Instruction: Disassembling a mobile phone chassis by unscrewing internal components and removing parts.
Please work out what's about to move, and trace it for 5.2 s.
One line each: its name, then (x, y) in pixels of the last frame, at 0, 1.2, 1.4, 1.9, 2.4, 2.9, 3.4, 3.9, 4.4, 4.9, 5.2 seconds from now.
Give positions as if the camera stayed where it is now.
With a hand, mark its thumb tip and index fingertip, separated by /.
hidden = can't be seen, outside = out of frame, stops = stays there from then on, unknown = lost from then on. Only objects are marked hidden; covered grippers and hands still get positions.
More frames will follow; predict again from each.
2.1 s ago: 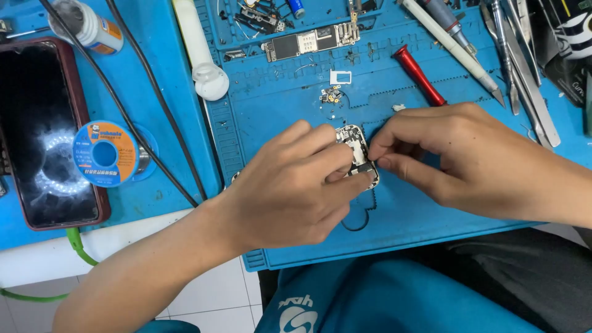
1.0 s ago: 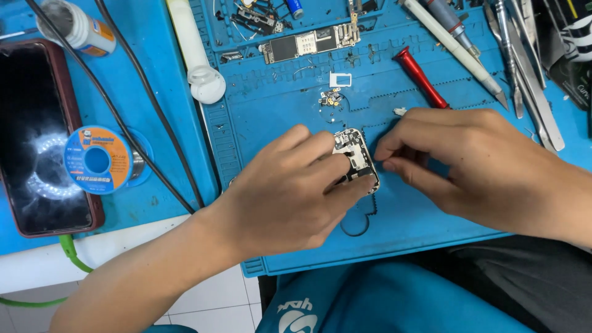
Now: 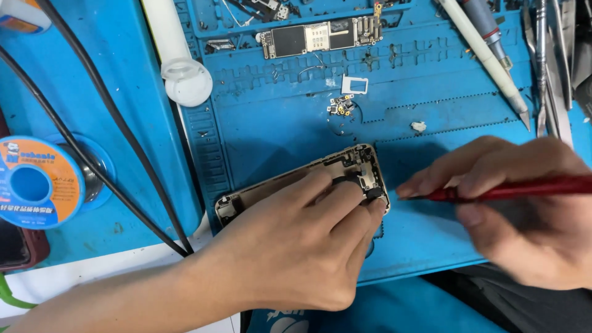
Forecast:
red precision screwdriver: (513, 190) (498, 213) (500, 212) (511, 206) (513, 213) (539, 139) (456, 208) (422, 203) (392, 199) (421, 198) (534, 131)
left hand: (381, 229)/(379, 201) (384, 236)/(375, 204) (382, 232)/(379, 202) (386, 242)/(375, 205) (387, 239)/(368, 210) (377, 212)/(384, 202) (376, 210)/(363, 210) (373, 206)/(355, 212) (358, 214)/(356, 209) (361, 220)/(359, 209) (369, 227)/(368, 207)
right hand: (465, 210)/(469, 183) (429, 220)/(420, 219) (422, 221)/(408, 215) (427, 214)/(418, 200) (430, 222)/(418, 206) (483, 176)/(481, 177) (395, 229)/(411, 208) (392, 220)/(429, 224) (378, 218)/(400, 218) (384, 210)/(428, 219) (419, 193)/(507, 181)

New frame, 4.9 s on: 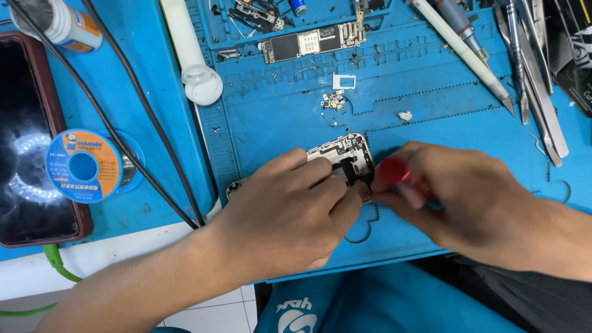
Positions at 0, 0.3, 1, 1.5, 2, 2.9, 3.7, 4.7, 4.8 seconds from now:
red precision screwdriver: (412, 183) (487, 107) (491, 124) (470, 123) (465, 127) (470, 129) (512, 129) (512, 216) (498, 227)
tiny metal phone component: hidden (390, 173) (383, 193) (377, 188) (377, 194) (376, 200) (378, 200) (380, 214) (379, 214)
left hand: (352, 201)/(351, 192) (360, 207)/(358, 189) (376, 197)/(377, 190) (373, 201)/(375, 191) (368, 204)/(371, 200) (366, 208)/(372, 202) (367, 222)/(374, 194) (367, 226)/(380, 209) (370, 228)/(379, 211)
right hand: (381, 198)/(421, 204) (402, 174)/(475, 156) (402, 196)/(475, 176) (390, 184)/(454, 169) (387, 187)/(450, 174) (387, 190)/(455, 179) (393, 199)/(484, 186) (390, 228)/(452, 232) (385, 232)/(444, 236)

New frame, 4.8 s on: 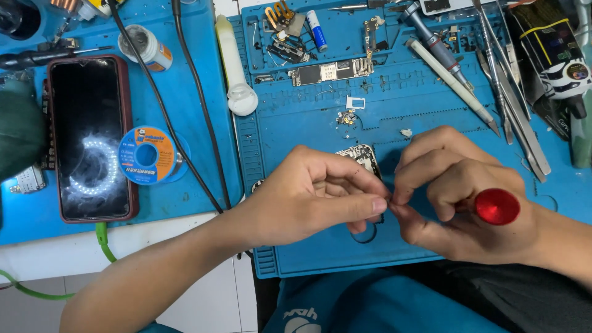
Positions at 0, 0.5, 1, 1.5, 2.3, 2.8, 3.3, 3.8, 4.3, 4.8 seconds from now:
red precision screwdriver: (486, 205) (466, 225) (472, 220) (469, 150) (459, 153) (461, 149) (456, 145) (455, 143) (459, 139) (467, 131)
left hand: (382, 206)/(389, 199) (384, 210)/(387, 204) (384, 211)/(384, 206) (386, 206)/(388, 203) (388, 199)/(387, 199) (384, 194)/(387, 201) (384, 194)/(387, 201) (383, 192)/(384, 200) (385, 193)/(384, 196) (385, 196)/(388, 186)
right hand: (394, 215)/(443, 214) (389, 209)/(438, 220) (390, 209)/(442, 218) (401, 200)/(454, 184) (399, 198)/(447, 184) (399, 196)/(451, 181) (397, 197)/(449, 182) (397, 197)/(448, 180) (399, 194)/(451, 175) (400, 191)/(454, 171)

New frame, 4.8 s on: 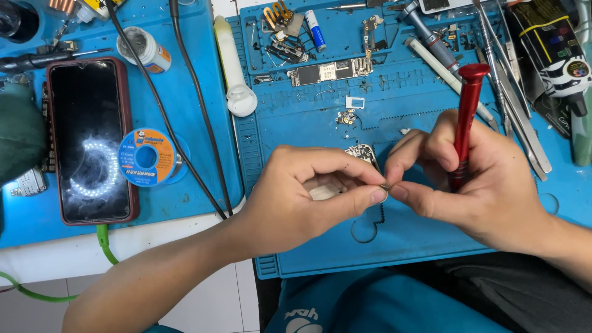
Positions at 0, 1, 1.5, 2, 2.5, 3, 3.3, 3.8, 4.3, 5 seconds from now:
red precision screwdriver: (463, 130) (491, 168) (469, 138) (461, 141) (457, 139) (456, 137) (455, 137) (455, 137) (470, 126) (470, 132)
tiny metal phone component: (386, 187) (389, 199) (389, 190) (389, 194) hidden hidden hidden hidden (385, 183) (381, 184)
left hand: (381, 194)/(385, 185) (378, 204)/(387, 205) (383, 196)/(385, 189) (381, 194)/(385, 192) (382, 192)/(380, 195) (385, 194)/(381, 195) (382, 193)/(381, 192) (382, 192)/(380, 193) (377, 191)/(382, 180) (372, 188)/(382, 175)
right hand: (398, 190)/(451, 169) (402, 204)/(455, 198) (401, 189)/(454, 174) (398, 193)/(450, 178) (394, 194)/(448, 176) (397, 195)/(447, 176) (396, 192)/(448, 174) (396, 191)/(449, 175) (399, 187)/(455, 169) (395, 192)/(457, 176)

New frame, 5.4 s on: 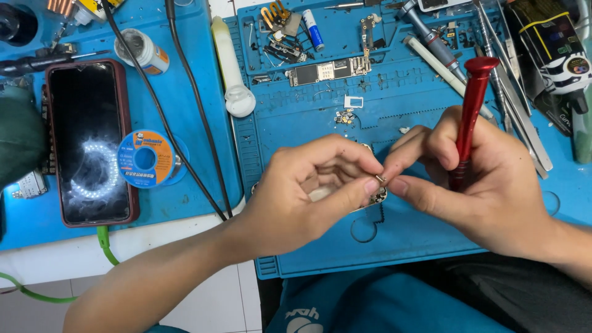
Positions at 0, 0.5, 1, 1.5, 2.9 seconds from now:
red precision screwdriver: (467, 127) (461, 130) (461, 134) (461, 138) (460, 131)
left hand: (376, 187)/(381, 172) (376, 189)/(378, 186) (375, 193)/(378, 188) (378, 193)/(378, 191) (366, 180)/(376, 167)

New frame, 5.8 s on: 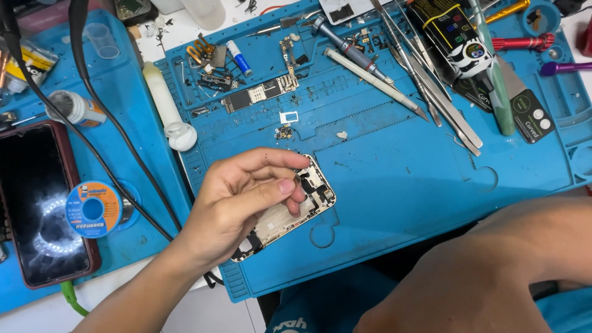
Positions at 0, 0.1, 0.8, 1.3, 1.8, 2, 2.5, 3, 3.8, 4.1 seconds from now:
red precision screwdriver: hidden hidden hidden (377, 172) (374, 139) (379, 129) (379, 109) (412, 106) (407, 164) (402, 164)
left hand: (290, 186)/(308, 163) (291, 187)/(309, 165) (293, 189)/(311, 169) (292, 187)/(307, 174) (290, 190)/(298, 182) (287, 189)/(292, 186) (286, 190)/(286, 190) (295, 191)/(291, 184) (293, 192)/(303, 173) (295, 193)/(305, 173)

